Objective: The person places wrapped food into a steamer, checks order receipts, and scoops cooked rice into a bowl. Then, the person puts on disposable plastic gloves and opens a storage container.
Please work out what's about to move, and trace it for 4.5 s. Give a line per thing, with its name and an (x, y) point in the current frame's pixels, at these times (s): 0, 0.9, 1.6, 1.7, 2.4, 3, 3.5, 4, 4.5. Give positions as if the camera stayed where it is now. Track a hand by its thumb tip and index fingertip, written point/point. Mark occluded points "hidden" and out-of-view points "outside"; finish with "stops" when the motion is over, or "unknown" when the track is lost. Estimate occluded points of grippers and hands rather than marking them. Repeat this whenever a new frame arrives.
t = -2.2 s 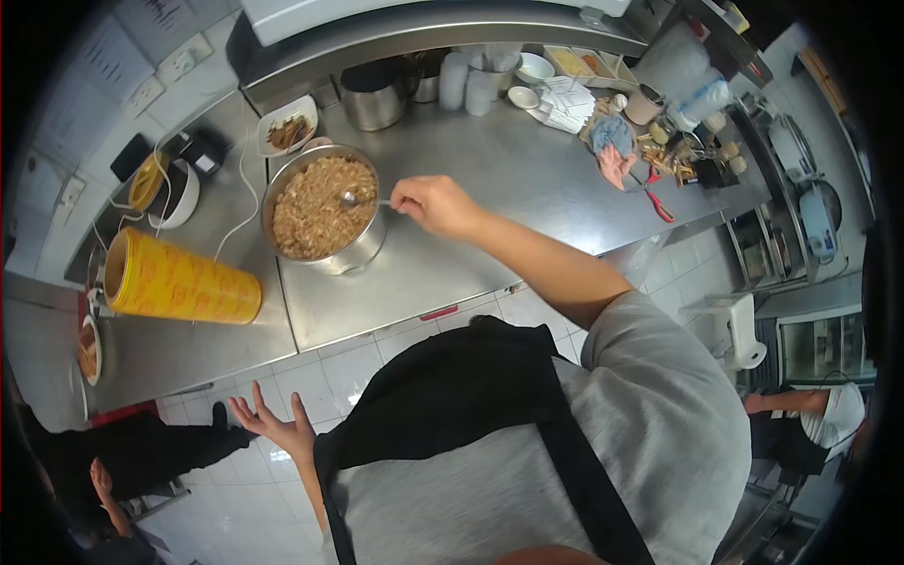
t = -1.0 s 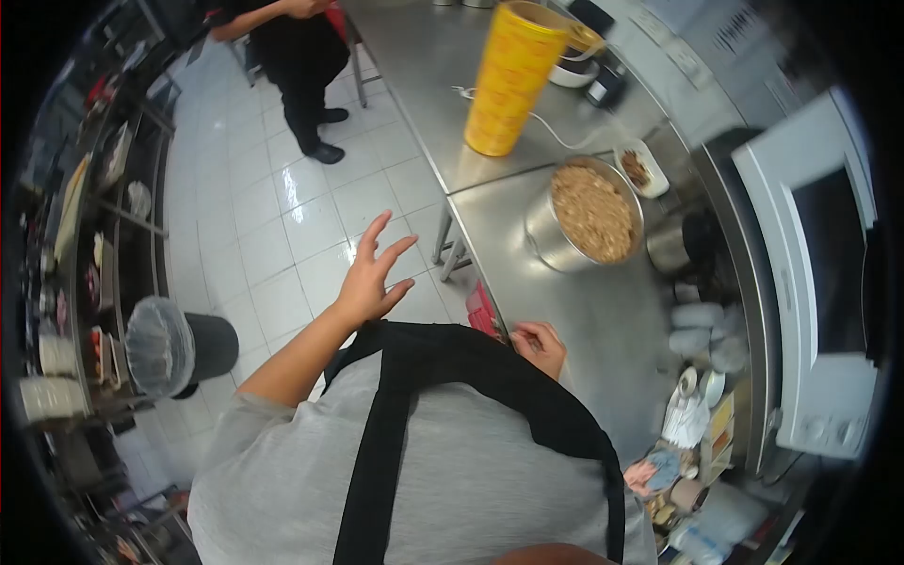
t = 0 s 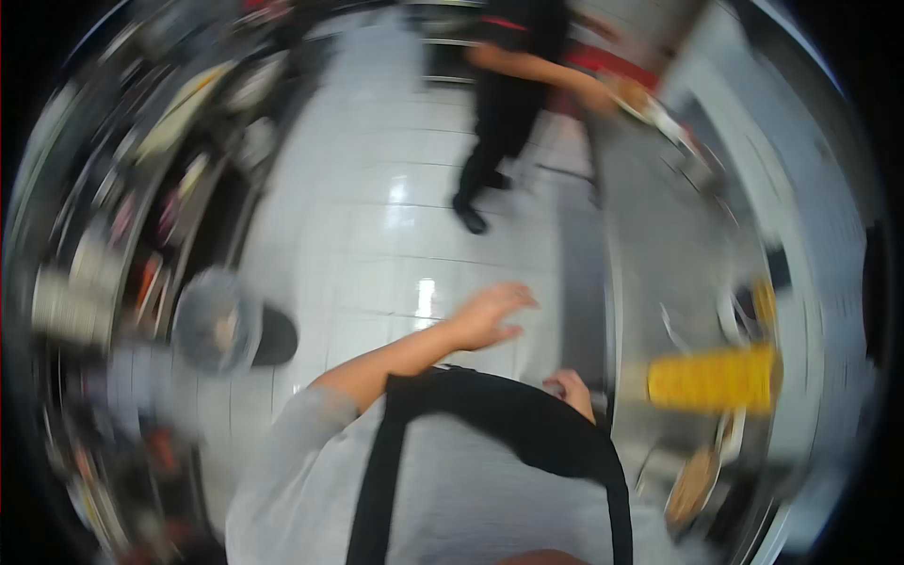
left hand: (514, 333)/(529, 309) (314, 466)/(294, 456) (205, 491)/(187, 487) (217, 473)/(200, 468) (392, 540)/(392, 553) outside outside outside outside
right hand: (556, 393)/(550, 383) (373, 340)/(369, 336) (320, 325)/(314, 320) (309, 312)/(305, 308) (237, 461)/(236, 454) outside outside outside outside

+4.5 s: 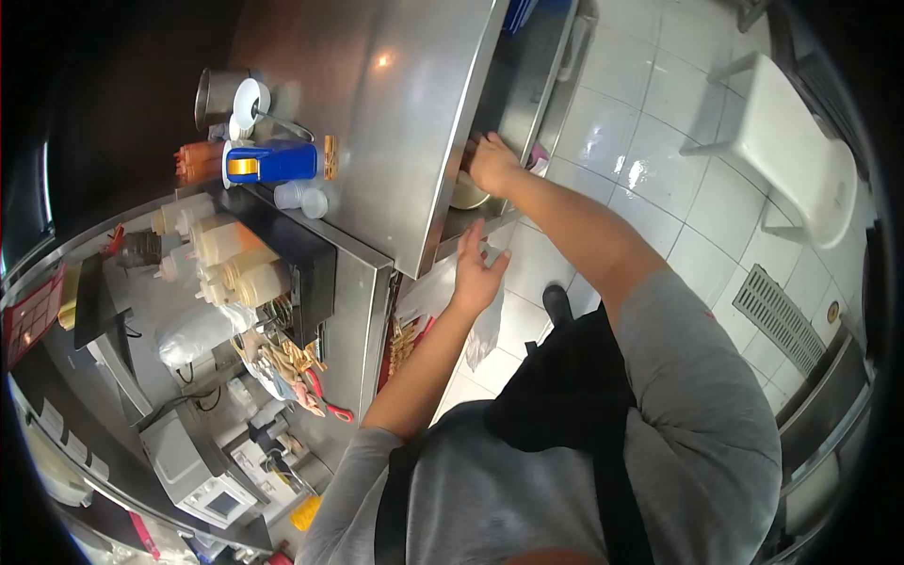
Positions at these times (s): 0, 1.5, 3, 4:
clear disposable plastic glove: hidden (633, 134) outside outside
left hand: (506, 256)/(479, 222) (543, 211)/(506, 168) outside outside
right hand: (474, 169)/(472, 165) (705, 130)/(710, 144) outside outside

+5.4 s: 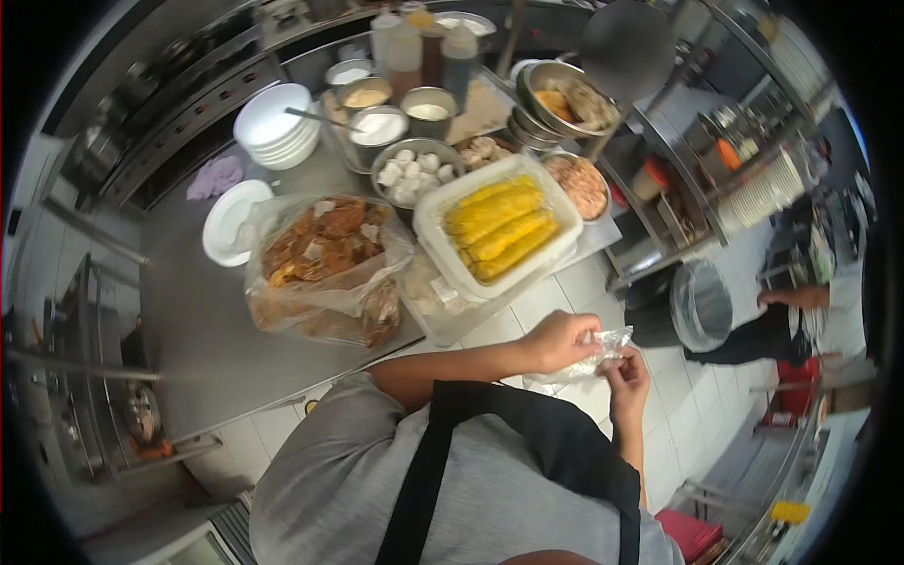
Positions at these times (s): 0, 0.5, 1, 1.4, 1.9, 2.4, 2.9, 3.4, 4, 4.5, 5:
clear disposable plastic glove: (589, 359) (670, 434) (723, 468) (756, 459) (763, 486) (798, 444) (821, 430) (835, 383) (845, 362) (851, 340) hidden
left hand: (598, 347)/(591, 336) (689, 425)/(687, 420) (736, 459)/(735, 454) (745, 469)/(749, 465) (773, 479)/(774, 479) (796, 441)/(797, 444) (816, 435)/(818, 436) (831, 399)/(832, 397) (837, 370)/(834, 375) (832, 344)/(831, 345) (838, 362)/(839, 365)
right hand: (611, 361)/(614, 347) (678, 443)/(675, 446) (723, 477)/(722, 473) (754, 467)/(749, 472) (755, 493)/(755, 495) (794, 453)/(798, 447) (818, 441)/(818, 433) (840, 381)/(837, 373) (846, 364)/(848, 357) (853, 337)/(852, 334) (831, 371)/(828, 372)

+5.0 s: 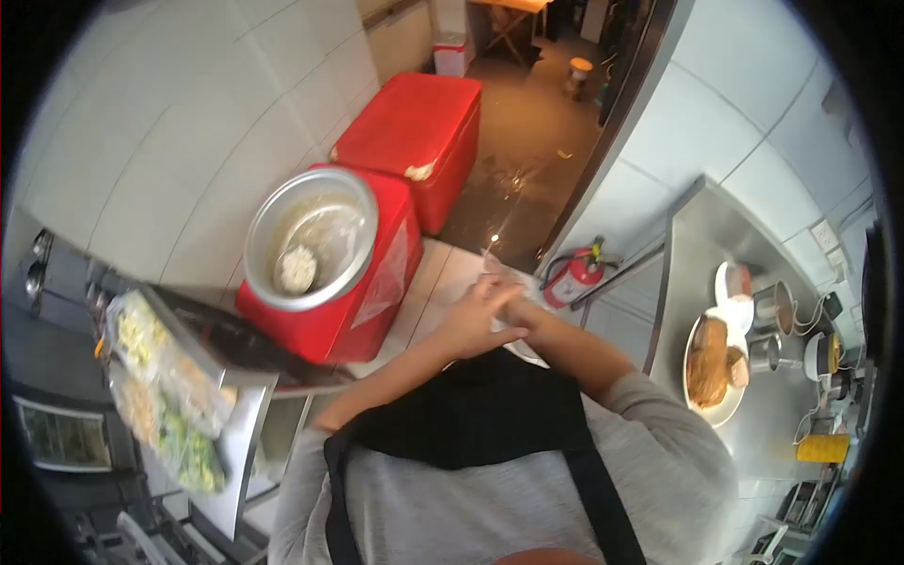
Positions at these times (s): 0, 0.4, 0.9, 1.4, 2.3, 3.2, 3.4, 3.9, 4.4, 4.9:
left hand: (520, 332)/(518, 293) (507, 190)/(513, 185) (519, 93)/(529, 91) (569, 49)/(576, 57) (653, 69)/(656, 74) (764, 115)/(769, 128) (784, 129)/(787, 141) (790, 98)/(794, 106) (815, 123)/(817, 123) (817, 227)/(819, 233)
right hand: (492, 258)/(494, 266) (477, 187)/(488, 178) (505, 125)/(506, 122) outside (669, 17)/(666, 15) (749, 146)/(751, 154) (769, 159)/(771, 175) (793, 203)/(794, 215) (785, 239)/(783, 240) (794, 259)/(793, 257)

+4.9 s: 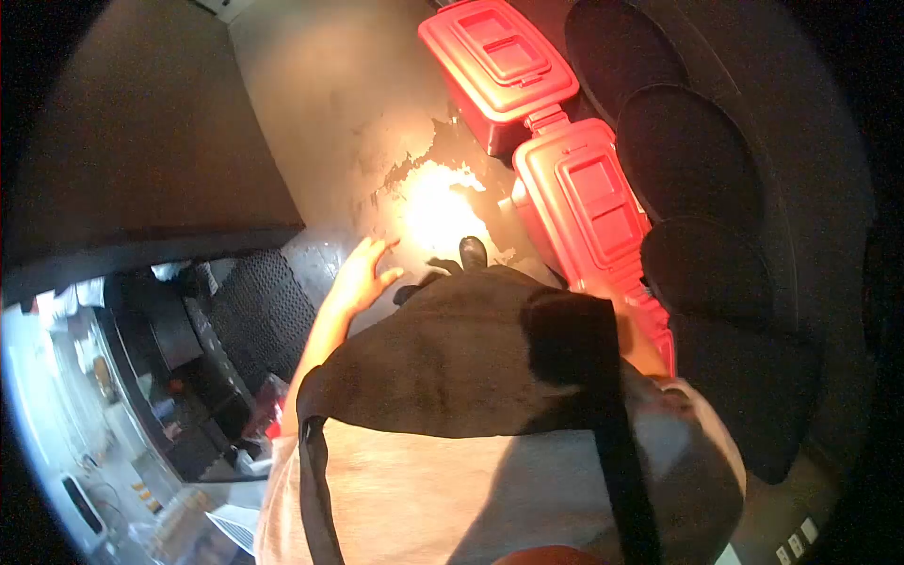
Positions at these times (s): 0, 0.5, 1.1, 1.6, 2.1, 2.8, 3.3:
large black oval tray: (621, 51) (621, 51) (631, 79) (651, 96) (676, 125) (663, 132) hidden
red plastic container lid: (499, 59) (499, 59) (499, 59) (499, 59) (499, 59) (507, 57) (491, 24)
left hand: (399, 276)/(395, 244) (340, 182)/(340, 177) (569, 14)/(566, 8) (607, 19)/(601, 16) (624, 34)/(635, 34) (510, 80)/(508, 62) (489, 4)/outside
right hand: (573, 285)/(576, 292) (555, 94)/(555, 97) (565, 96)/(571, 101) (567, 88)/(571, 97) (575, 89)/(572, 96) (588, 70)/(579, 75) (600, 72)/(597, 70)

